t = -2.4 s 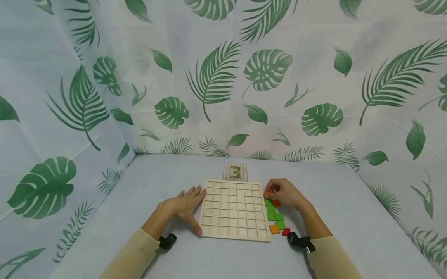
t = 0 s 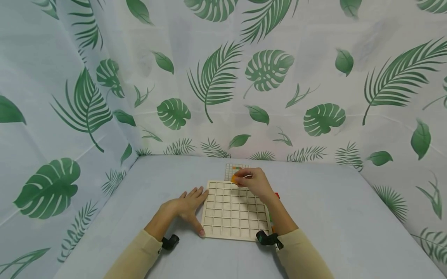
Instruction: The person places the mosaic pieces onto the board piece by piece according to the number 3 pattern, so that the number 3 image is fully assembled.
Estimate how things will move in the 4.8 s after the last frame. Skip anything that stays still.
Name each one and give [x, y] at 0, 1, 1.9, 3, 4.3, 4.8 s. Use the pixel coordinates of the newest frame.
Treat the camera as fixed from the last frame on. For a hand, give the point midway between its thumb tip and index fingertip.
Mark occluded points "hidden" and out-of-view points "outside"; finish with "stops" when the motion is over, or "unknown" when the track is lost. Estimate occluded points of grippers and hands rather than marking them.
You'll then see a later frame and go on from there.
orange square tile: [235, 179] [229, 185] [227, 191] stops
right hand: [242, 177] [236, 182] [234, 188] [233, 191] [264, 182] [268, 187]

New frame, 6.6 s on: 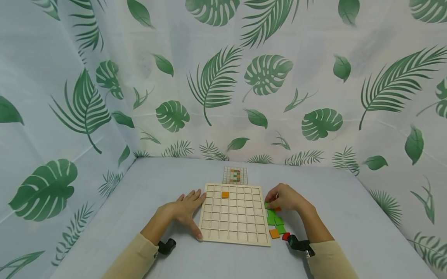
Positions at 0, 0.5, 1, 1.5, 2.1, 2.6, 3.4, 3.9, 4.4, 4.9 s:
green square tile: [267, 205] [268, 204] [268, 204] [267, 202] [261, 187] [252, 179] [239, 179] [236, 183] [235, 188] [234, 192]
right hand: [273, 205] [273, 205] [274, 204] [275, 200] [268, 184] [259, 176] [246, 177] [243, 181] [243, 185] [241, 189]

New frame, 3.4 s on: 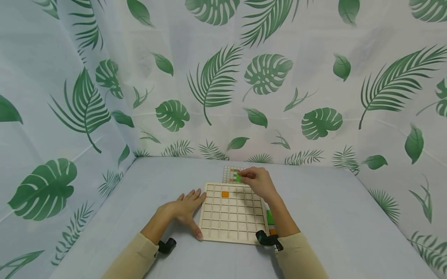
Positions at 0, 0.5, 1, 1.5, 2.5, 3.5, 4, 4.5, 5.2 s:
green square tile: [239, 178] [236, 183] [235, 188] [234, 191] stops
right hand: [246, 176] [243, 181] [243, 184] [241, 188] [240, 192] [239, 194] [240, 192] [255, 183] [269, 182]

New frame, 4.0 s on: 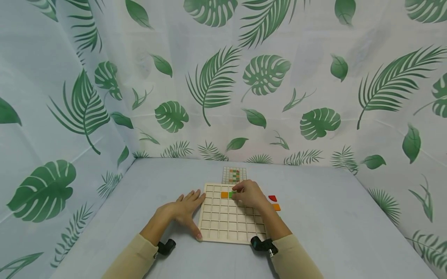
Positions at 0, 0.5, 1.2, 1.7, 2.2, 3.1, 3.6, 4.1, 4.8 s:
red cut-corner tile: [273, 198] [273, 198] [273, 198] [273, 198] [273, 198] [272, 197] [271, 196] [271, 190] [268, 185]
right hand: [240, 192] [255, 183] [268, 183] [273, 190] [277, 195] [279, 198] [276, 197] [276, 189] [274, 183]

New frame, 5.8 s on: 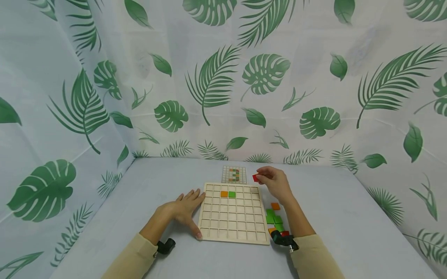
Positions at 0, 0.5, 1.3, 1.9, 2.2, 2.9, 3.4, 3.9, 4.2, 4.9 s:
red cut-corner tile: [256, 177] [251, 177] [244, 182] [241, 190] [240, 192] [240, 194] stops
right hand: [264, 173] [258, 173] [251, 178] [247, 186] [247, 188] [246, 190] [246, 191] stops

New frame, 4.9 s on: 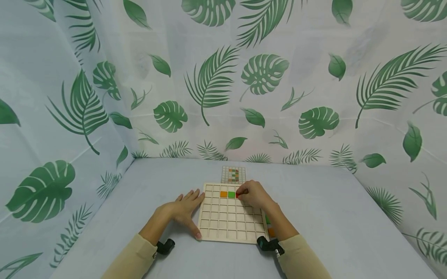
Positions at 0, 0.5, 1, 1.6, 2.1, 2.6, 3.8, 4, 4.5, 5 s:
green square tile: [269, 213] [269, 213] [269, 213] [269, 213] [269, 213] [269, 212] [266, 206] stops
right hand: [245, 194] [254, 186] [261, 186] [267, 195] [272, 205] [274, 210] [272, 205] stops

